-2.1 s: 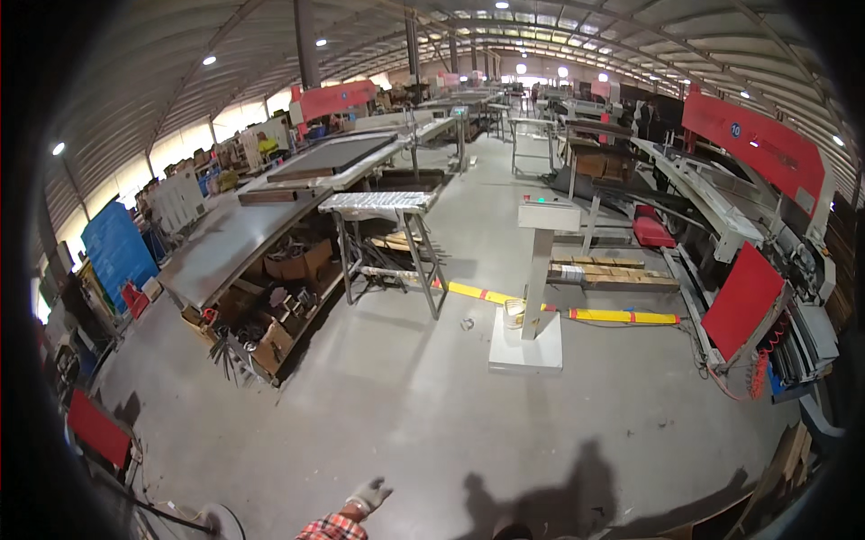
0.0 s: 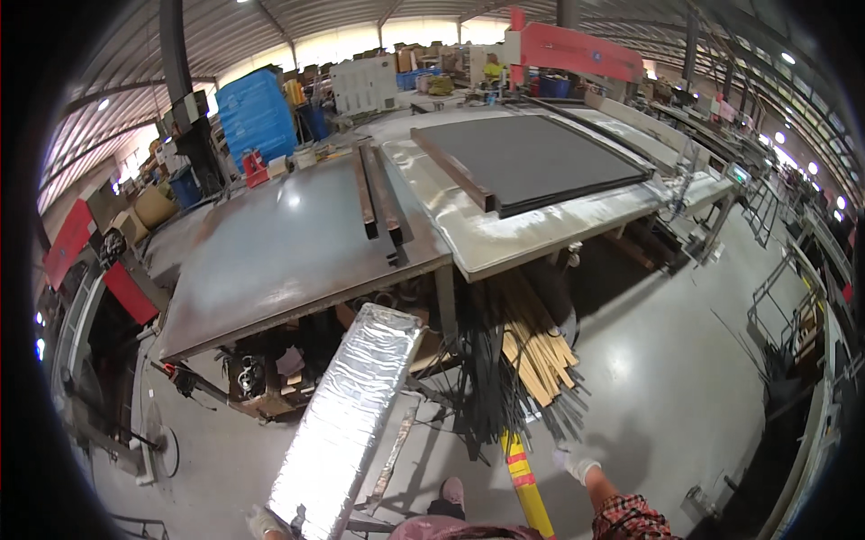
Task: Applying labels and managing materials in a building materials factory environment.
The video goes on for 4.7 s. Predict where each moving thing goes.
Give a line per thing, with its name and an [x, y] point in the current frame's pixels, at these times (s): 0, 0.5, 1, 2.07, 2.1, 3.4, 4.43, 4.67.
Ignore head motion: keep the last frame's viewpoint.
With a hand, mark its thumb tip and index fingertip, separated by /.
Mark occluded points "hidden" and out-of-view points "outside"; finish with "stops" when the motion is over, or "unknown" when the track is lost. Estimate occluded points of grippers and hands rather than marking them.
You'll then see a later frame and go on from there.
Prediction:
long brown steel bar: [383, 193] [383, 193] [398, 182] [394, 191] [388, 193] [515, 301] [758, 235] [754, 207]
rusty square steel tube: [364, 192] [364, 192] [364, 192] [373, 180] [368, 183] [395, 179] stops
left hand: [264, 495]/[250, 499] [402, 359]/[383, 339] [402, 373]/[385, 356] [374, 238]/[359, 239] [371, 239]/[358, 240] [510, 329]/[524, 341] [757, 256]/[755, 265] [747, 215]/[746, 222]
right hand: [551, 453]/[555, 457] [456, 283]/[463, 273] [420, 256]/[427, 231] [412, 282]/[415, 254] [408, 287]/[411, 258] [615, 505]/[615, 488] [756, 370]/[761, 373] [772, 305]/[776, 302]

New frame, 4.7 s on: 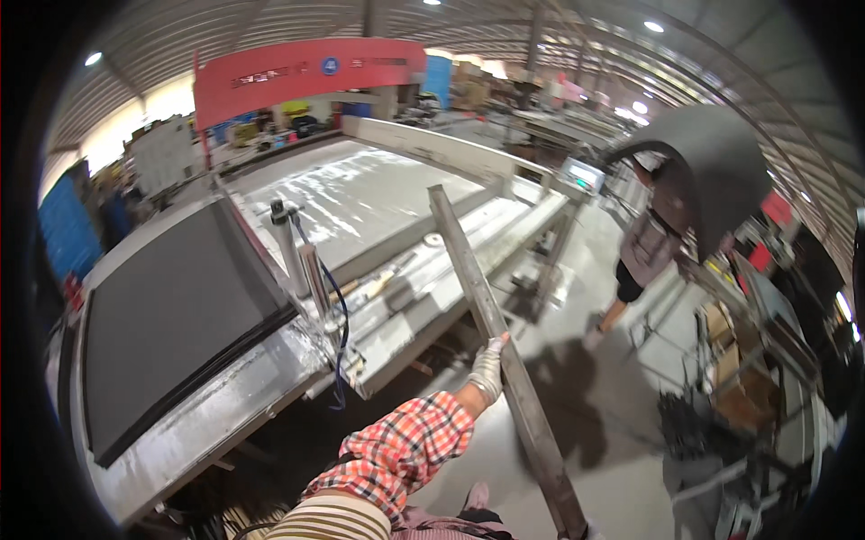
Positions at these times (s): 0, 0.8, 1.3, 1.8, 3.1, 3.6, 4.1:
long brown steel bar: [503, 354] [471, 201] [461, 194] [459, 191] [286, 246] stops
shiny silver metal bar: hidden [263, 261] [329, 232] [438, 162] stops
left hand: [510, 337]/[515, 344] [316, 283]/[292, 285] [397, 237]/[369, 224] [444, 232]/[440, 233] outside [173, 497]/[185, 508] [179, 488]/[190, 503]
right hand: outside/[581, 524] [547, 282]/[556, 272] [534, 276]/[540, 266] [539, 251]/[532, 239] [334, 140]/[333, 137] [256, 170]/[265, 161] [320, 255]/[325, 249]

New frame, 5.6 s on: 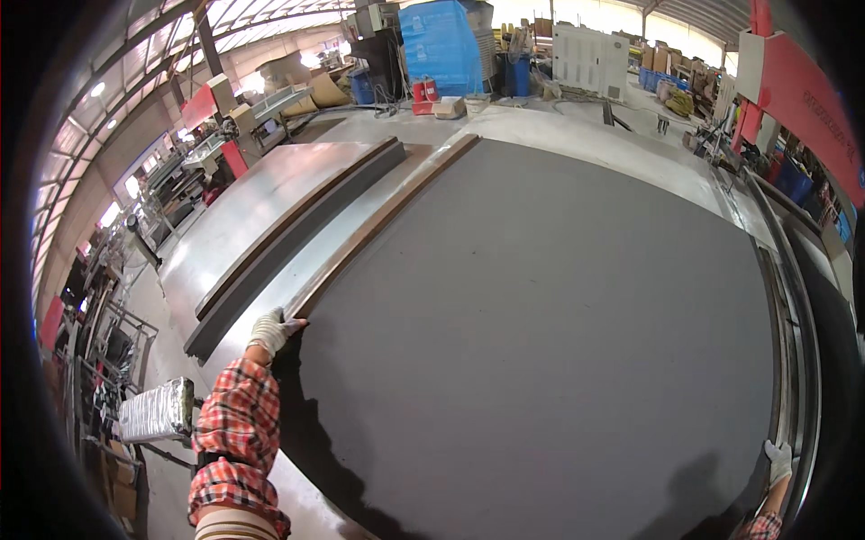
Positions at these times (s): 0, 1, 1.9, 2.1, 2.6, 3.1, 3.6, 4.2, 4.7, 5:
long brown steel bar: [783, 364] [586, 310] [349, 269] [297, 280] [369, 279] [560, 368] hidden hidden hidden hidden
wide rusty steel bar: [378, 220] [201, 211] [201, 211] [201, 211] [201, 211] [201, 211] [201, 211] [201, 211] hidden hidden
stack of dark gray foam sheets: [541, 337] [365, 297] [277, 246] [261, 228] [261, 228] [261, 228] [261, 228] [261, 228] [261, 228] hidden
left hand: [306, 325]/[288, 320] [251, 463]/[224, 451] [283, 469]/[253, 464] [276, 471]/[245, 466] [272, 470]/[254, 456] outside outside [174, 519]/[181, 524] [127, 452]/[132, 455] [120, 425]/[124, 426]
right hand: [770, 441]/[770, 440] [556, 350]/[569, 332] [325, 266]/[359, 266] [267, 361]/[297, 321] [390, 378]/[401, 355] outside outside [131, 417]/[131, 410] [192, 416]/[196, 408] [176, 404]/[183, 402]

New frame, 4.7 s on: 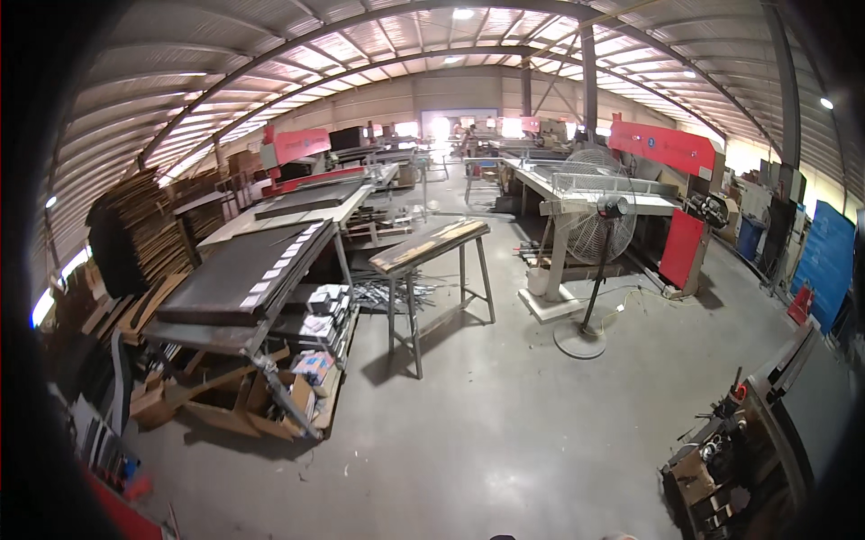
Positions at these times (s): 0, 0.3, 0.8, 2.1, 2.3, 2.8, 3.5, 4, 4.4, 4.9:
sawhorse with worn black and yellow top: [431, 246] [431, 246] [431, 246] [369, 329] [356, 335] [343, 338] [323, 329] [329, 321] stops
left hand: [370, 510]/[366, 508] [372, 436]/[371, 436] [362, 334]/[362, 347] [317, 339]/[323, 345] [301, 336]/[305, 345] [250, 343]/[236, 343] [245, 314]/[233, 304] [243, 310]/[228, 307] [248, 309]/[232, 304] [249, 321]/[250, 327]
right hand: outside/[598, 537] [576, 520]/[583, 521] [489, 370]/[494, 375] [405, 311]/[416, 312] [402, 313]/[414, 315] [326, 306]/[328, 320] [288, 325]/[298, 338] [258, 307]/[261, 325] [263, 308]/[264, 321] [265, 295]/[275, 311]

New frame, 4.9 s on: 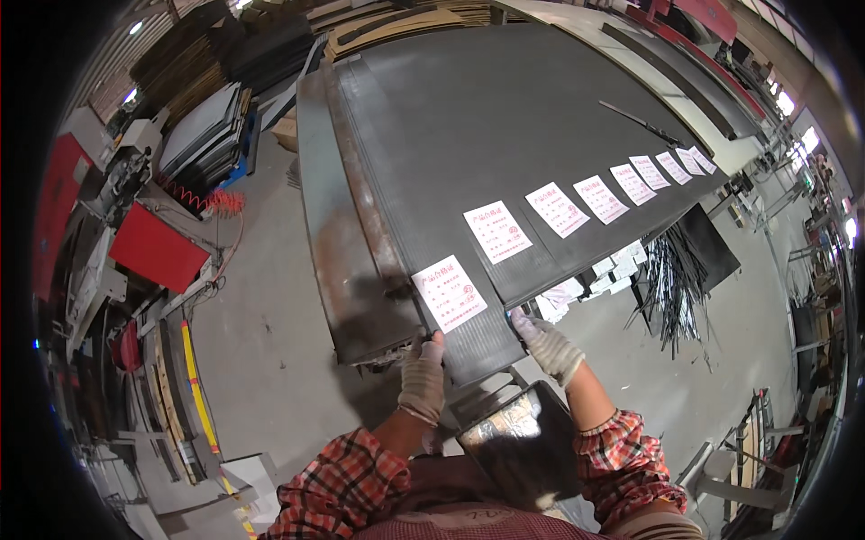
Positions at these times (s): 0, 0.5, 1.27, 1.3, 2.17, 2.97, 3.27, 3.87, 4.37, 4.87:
labeled bundle of black foam strips: [412, 223] [422, 262] [423, 270] [425, 271] [420, 320] [429, 322] [431, 313] [428, 312] [423, 307] [428, 315]
left hand: [439, 336]/[440, 326] [472, 380]/[473, 372] [475, 350]/[458, 343] [476, 351]/[456, 345] [483, 385]/[489, 371] [482, 381]/[481, 356] [487, 383]/[490, 355] [489, 387]/[490, 352] [482, 384]/[481, 343] [447, 521]/[448, 488]
right hand: [523, 312]/[521, 322] [533, 358]/[539, 361] [525, 331]/[525, 334] [524, 331]/[527, 334] [501, 405]/[513, 334] [495, 406]/[508, 332] [497, 404]/[514, 330] [498, 404]/[511, 332] [496, 401]/[508, 330] [506, 505]/[497, 444]

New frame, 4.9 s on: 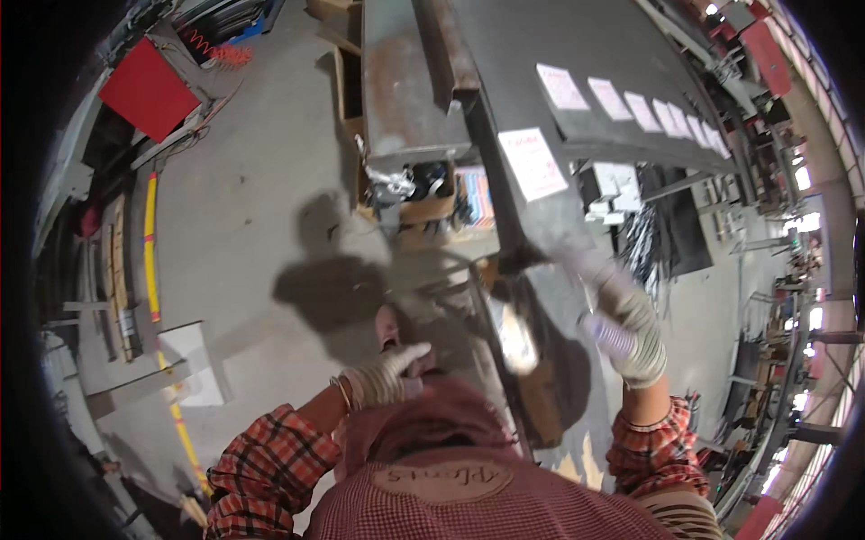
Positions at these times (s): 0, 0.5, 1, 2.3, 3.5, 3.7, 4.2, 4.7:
tape roll with blue and white core: hidden hidden hidden [438, 148] [448, 150] [403, 163] [258, 146] [270, 166]
left hand: [427, 395]/[430, 353] [437, 377]/[452, 332] [405, 399]/[416, 391] [318, 348]/[313, 340] [308, 335]/[307, 335] [304, 335]/[304, 334] [236, 164]/[250, 170] [278, 212]/[282, 215]
right hand: [571, 334]/[571, 249] [427, 416]/[420, 398] [395, 448]/[374, 446] [403, 185]/[421, 191] [424, 175]/[434, 168] [406, 161]/[421, 166] [288, 124]/[282, 141] [322, 139]/[320, 186]

